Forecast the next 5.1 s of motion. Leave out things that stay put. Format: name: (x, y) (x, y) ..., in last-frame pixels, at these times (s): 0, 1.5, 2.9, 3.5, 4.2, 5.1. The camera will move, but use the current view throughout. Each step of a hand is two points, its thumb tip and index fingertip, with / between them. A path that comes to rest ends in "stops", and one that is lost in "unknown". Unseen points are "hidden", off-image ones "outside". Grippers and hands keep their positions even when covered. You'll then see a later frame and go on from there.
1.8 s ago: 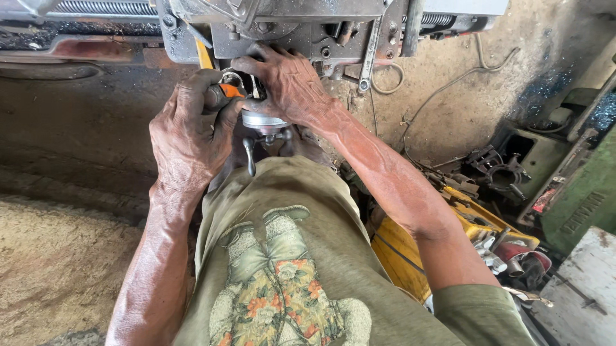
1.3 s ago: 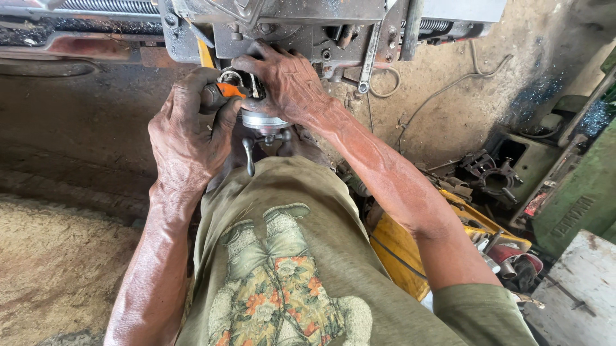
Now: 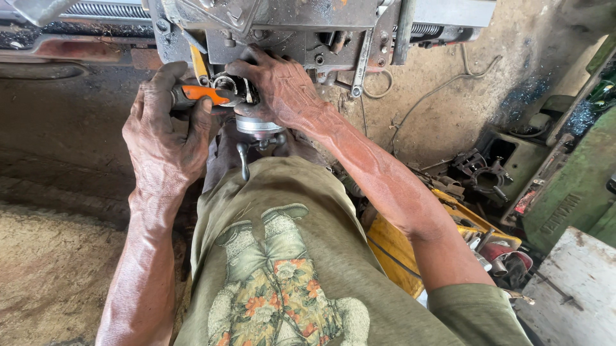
orange and grey screwdriver: (195, 94) hidden hidden hidden hidden (151, 113)
metal gear housing with motor rotor: (230, 87) hidden hidden hidden hidden (204, 105)
left hand: (208, 100)/(184, 69) (205, 129)/(190, 104) (188, 120)/(150, 112) (185, 126)/(162, 117) (198, 106)/(160, 101) (201, 119)/(189, 107)
right hand: (233, 106)/(231, 72) (237, 103)/(227, 81) (193, 141)/(131, 108) (194, 145)/(123, 110) (176, 132)/(119, 112) (157, 129)/(135, 102)

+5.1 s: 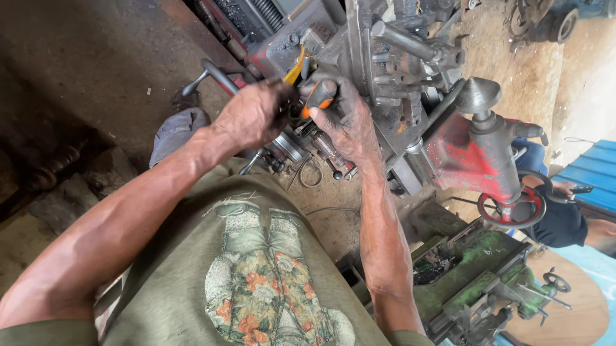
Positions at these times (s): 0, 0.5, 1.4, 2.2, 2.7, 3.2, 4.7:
orange and grey screwdriver: (319, 98) (377, 133) (343, 165) (338, 161) (341, 163) (340, 164) (328, 155)
metal gear housing with motor rotor: (292, 109) (313, 118) (326, 142) stops
left hand: (293, 117)/(292, 103) (309, 134)/(314, 132) (300, 125)/(306, 134) (293, 127)/(306, 133) (300, 133)/(313, 133) (302, 128)/(309, 133) (273, 111)/(288, 116)
right hand: (310, 109)/(315, 83) (365, 136)/(366, 119) (323, 173)/(342, 181) (325, 173)/(333, 168) (327, 174)/(336, 172) (329, 175)/(336, 170) (313, 167)/(329, 160)

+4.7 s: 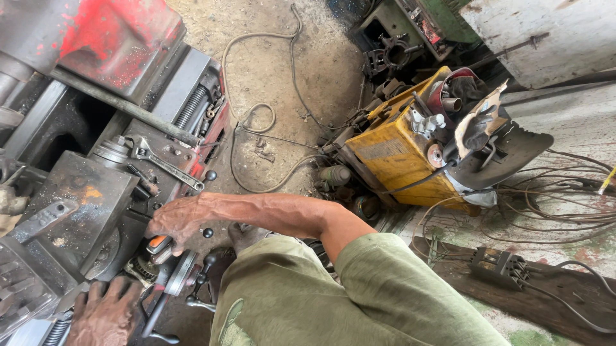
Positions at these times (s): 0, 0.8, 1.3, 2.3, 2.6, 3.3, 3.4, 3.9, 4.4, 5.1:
orange and grey screwdriver: (160, 243) (158, 241) (158, 238) (156, 242) (156, 242) (170, 249) (171, 251) (179, 239) (176, 241) (171, 243)
left hand: (137, 308)/(141, 283) (152, 298)/(139, 273) (138, 300)/(145, 281) (160, 287)/(138, 280) (148, 284)/(136, 281) (132, 281)/(126, 280) (131, 281)/(128, 281) (145, 215)/(139, 215) (165, 190)/(154, 178) (110, 304)/(112, 292)
right hand: (178, 254)/(167, 236) (178, 252)/(164, 233) (175, 254)/(157, 231) (176, 252)/(162, 233) (176, 253)/(163, 233) (181, 265)/(163, 237) (182, 265)/(178, 243) (181, 259)/(179, 240) (193, 252)/(196, 240) (179, 260)/(175, 241)

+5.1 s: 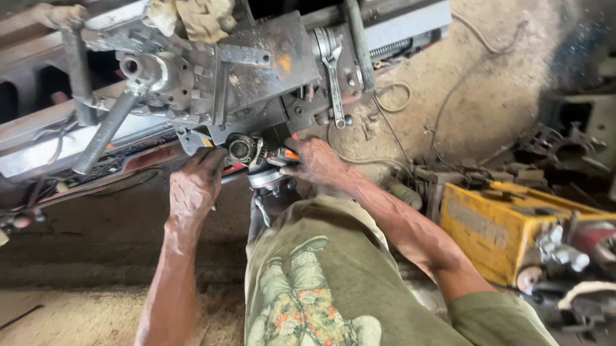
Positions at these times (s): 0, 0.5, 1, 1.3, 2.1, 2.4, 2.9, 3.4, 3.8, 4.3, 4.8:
orange and grey screwdriver: (288, 155) (287, 156) (282, 157) (283, 153) (279, 137) (259, 149) (251, 154) stops
left hand: (222, 162)/(229, 155) (217, 166)/(226, 147) (215, 163)/(211, 158) (212, 161)/(214, 154) (233, 176)/(225, 164) (218, 185)/(221, 183) (230, 178)/(226, 175) (227, 178)/(227, 175) (233, 179)/(224, 170) (232, 182)/(223, 175) (228, 181)/(222, 176)
right hand: (283, 173)/(291, 155) (282, 169)/(287, 156) (274, 174)/(281, 156) (276, 170)/(280, 151) (280, 150)/(278, 133) (259, 179)/(250, 134) (244, 183)/(241, 144) (250, 183)/(244, 146) (249, 183)/(244, 145) (249, 183)/(243, 144) (248, 182)/(247, 148)

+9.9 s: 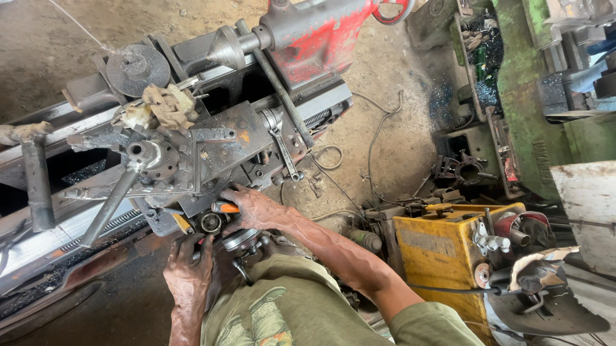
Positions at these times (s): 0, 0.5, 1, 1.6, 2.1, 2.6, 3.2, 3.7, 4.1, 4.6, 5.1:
orange and grey screwdriver: (227, 208) (227, 206) (227, 206) (227, 206) (226, 207) (228, 207) (227, 206) (247, 224) (283, 205) (287, 175) (229, 204)
left hand: (210, 237)/(202, 234) (209, 238)/(203, 235) (211, 237)/(202, 236) (210, 237)/(202, 236) (211, 237)/(201, 235) (210, 238)/(202, 235) (211, 238)/(203, 234) (226, 235)/(221, 235) (253, 224)/(248, 221) (225, 242)/(219, 243) (189, 251)/(178, 241)
right hand: (227, 236)/(217, 201) (226, 237)/(218, 201) (227, 237)/(215, 201) (227, 236)/(218, 201) (226, 236)/(218, 202) (227, 237)/(219, 201) (225, 237)/(219, 201) (233, 240)/(242, 222) (261, 207)/(270, 204) (270, 184)/(278, 182) (214, 225)/(218, 210)

